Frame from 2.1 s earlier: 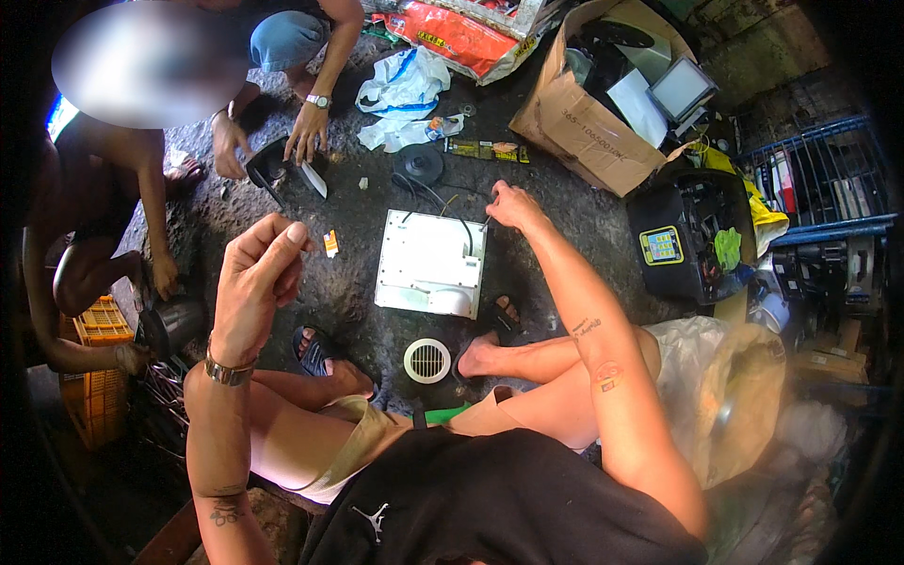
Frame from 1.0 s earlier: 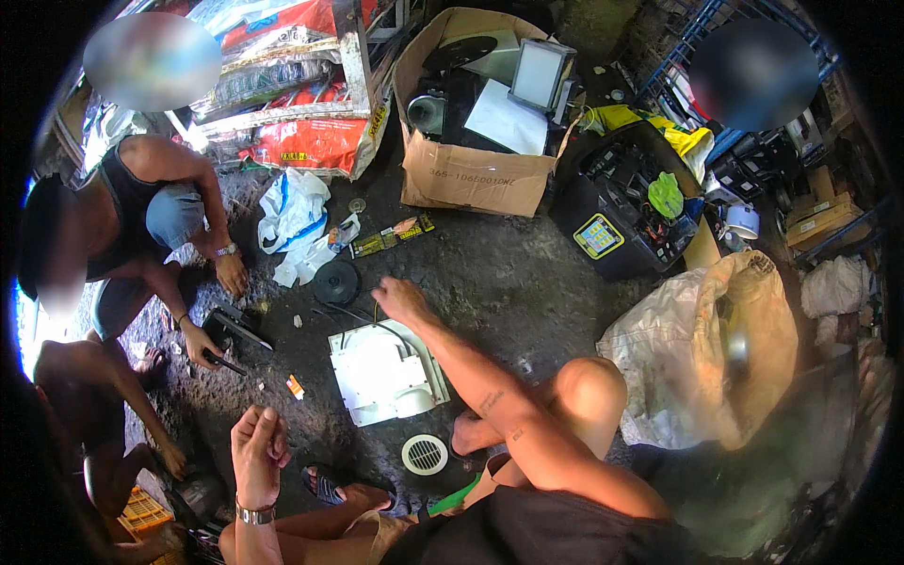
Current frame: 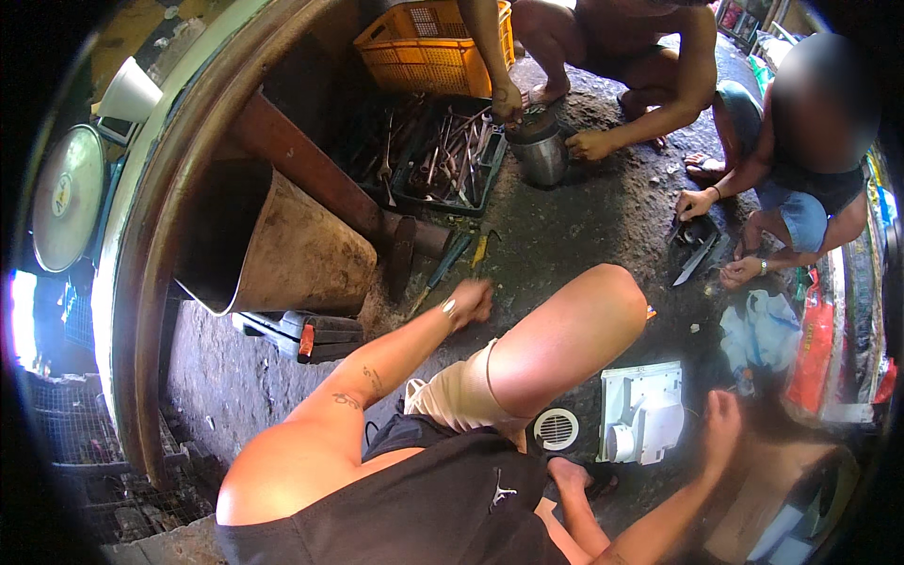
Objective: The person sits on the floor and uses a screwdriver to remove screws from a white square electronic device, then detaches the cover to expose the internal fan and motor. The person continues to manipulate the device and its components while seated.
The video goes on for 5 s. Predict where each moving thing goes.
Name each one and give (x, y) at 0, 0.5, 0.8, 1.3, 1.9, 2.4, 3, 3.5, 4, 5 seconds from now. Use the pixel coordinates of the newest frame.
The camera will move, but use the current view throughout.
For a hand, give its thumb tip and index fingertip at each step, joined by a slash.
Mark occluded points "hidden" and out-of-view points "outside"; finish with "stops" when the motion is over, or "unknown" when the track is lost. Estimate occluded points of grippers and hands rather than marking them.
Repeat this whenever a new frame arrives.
red-handled screwdriver: (701, 415) (696, 454) (692, 473) (616, 473) (619, 471) (609, 475) (604, 469) hidden hidden hidden
left hand: (477, 279)/(476, 296) (407, 323)/(406, 325) (437, 262)/(440, 260) (741, 214)/(754, 200) (713, 311)/(718, 294) (711, 331)/(715, 317) (580, 465)/(586, 458) (593, 470)/(595, 466) (594, 467)/(589, 460) (592, 462)/(592, 458)
right hand: (710, 391)/(708, 396) (704, 415)/(708, 407) (708, 472)/(709, 471) (619, 478)/(622, 474) (622, 476)/(624, 472) (603, 487)/(607, 482) (604, 474)/(598, 481) (606, 467)/(610, 478) (597, 474)/(604, 470) (602, 468)/(612, 471)

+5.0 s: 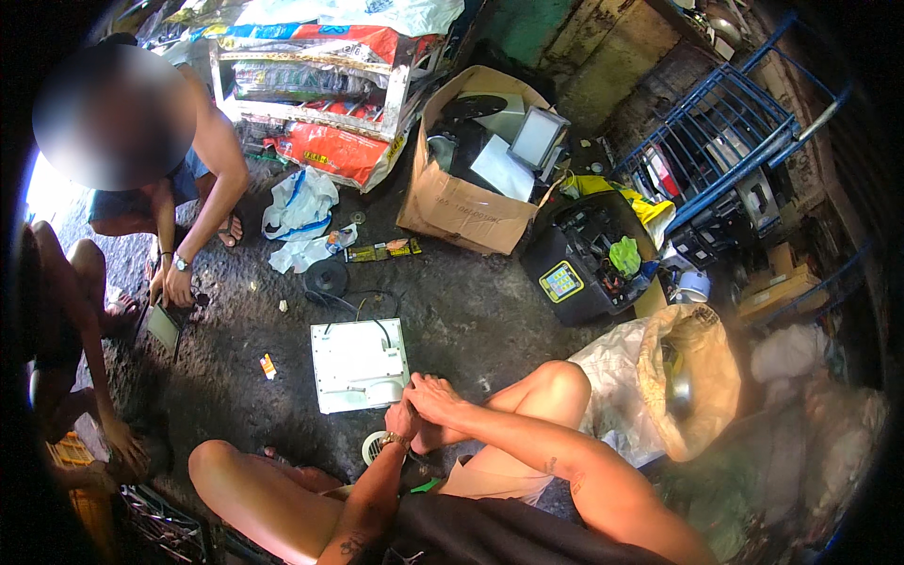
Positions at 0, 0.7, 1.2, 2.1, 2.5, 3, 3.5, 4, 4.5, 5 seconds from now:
white square fan housing with blower wheel: (360, 364) (360, 364) (360, 364) (358, 366) (378, 355) (377, 317) (382, 281) (374, 315) (376, 299) (398, 301)
white square cover with round opening: hidden hidden hidden hidden (341, 401) (363, 355) (359, 332) (350, 343) (356, 328) (355, 356)
red-handled screwdriver: hidden hidden hidden (366, 439) (337, 443) stops
left hand: (415, 402)/(412, 401) (414, 401)/(409, 401) (411, 403)/(408, 403) (354, 437)/(344, 436) (313, 386)/(328, 383) (353, 330)/(358, 331) (351, 370)/(353, 371) (412, 375)/(383, 346) (377, 342)/(367, 336) (365, 340)/(363, 341)
right hand: (410, 406)/(415, 393) (410, 401)/(411, 390) (398, 402)/(405, 391) (376, 377)/(360, 331) (395, 325)/(395, 312) (387, 312)/(390, 293) (401, 302)/(394, 285) (390, 301)/(382, 282) (401, 266)/(403, 264) (419, 300)/(442, 278)

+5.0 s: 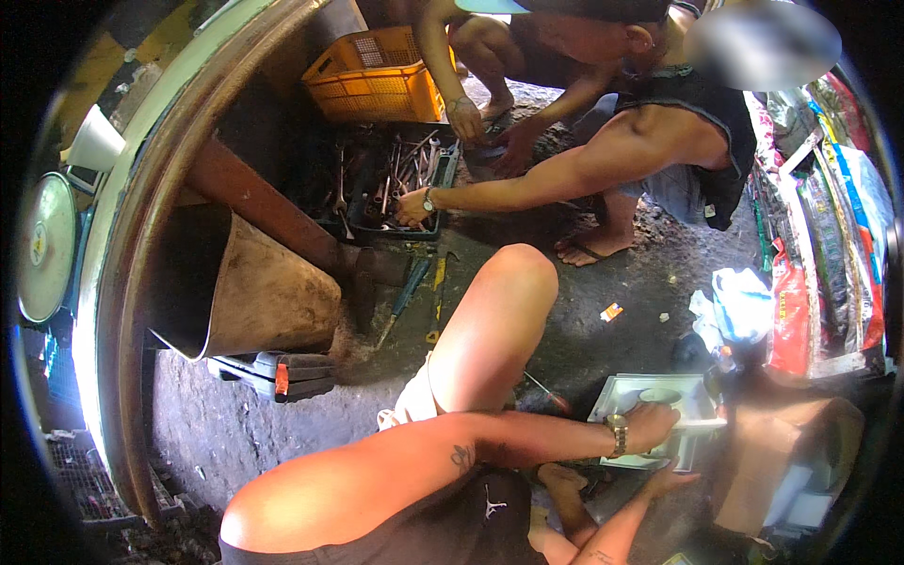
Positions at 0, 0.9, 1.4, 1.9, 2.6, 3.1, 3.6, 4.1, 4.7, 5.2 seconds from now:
white square fan housing with blower wheel: (675, 431) (659, 407) (662, 406) (664, 411) (665, 420) (666, 419) (670, 426) (667, 407) (669, 417) (667, 416)
white square cover with round opening: (650, 417) (642, 339) (634, 333) (633, 336) (633, 422) (616, 412) (624, 404) (606, 387) (632, 407) (634, 403)
left hand: (667, 426)/(664, 422) (650, 313)/(627, 319) (663, 288)/(628, 296) (659, 295)/(625, 300) (612, 478)/(615, 463) (635, 397)/(636, 383) (645, 397)/(652, 374) (535, 351)/(544, 342) (427, 361)/(426, 362) (408, 317)/(399, 300)
right hand: (683, 455)/(701, 472) (689, 435)/(708, 435) (696, 419)/(711, 420) (695, 421)/(702, 424) (658, 453)/(656, 454) (656, 452)/(653, 459) (659, 459)/(644, 466) (638, 446)/(645, 456) (613, 453)/(619, 455) (595, 473)/(598, 474)

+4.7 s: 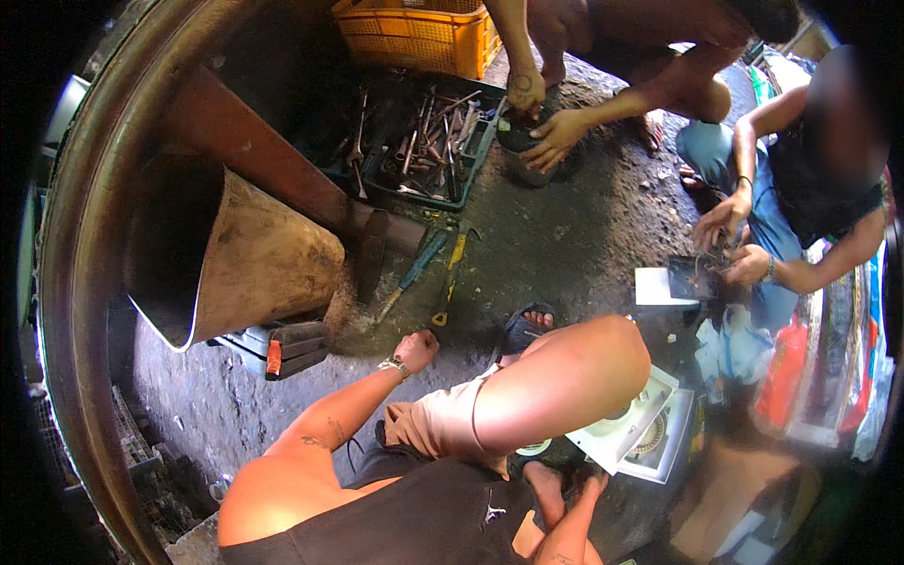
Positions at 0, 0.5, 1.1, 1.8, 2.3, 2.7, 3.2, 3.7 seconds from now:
white square cover with round opening: (626, 421) (630, 420) (626, 419) (620, 414) (614, 407) stops
left hand: (431, 343)/(430, 342) (417, 292)/(410, 271) (392, 197)/(382, 181) (417, 176)/(407, 183) (415, 179)/(409, 188) (434, 194)/(409, 177) (490, 299)/(483, 270) (586, 254)/(590, 218)
right hand: (597, 459)/(600, 459) (577, 475)/(578, 475) (572, 475)/(572, 474) (570, 469)/(569, 469) (567, 469)/(566, 468) (595, 456)/(595, 454) (668, 489)/(672, 484) (688, 501)/(698, 495)

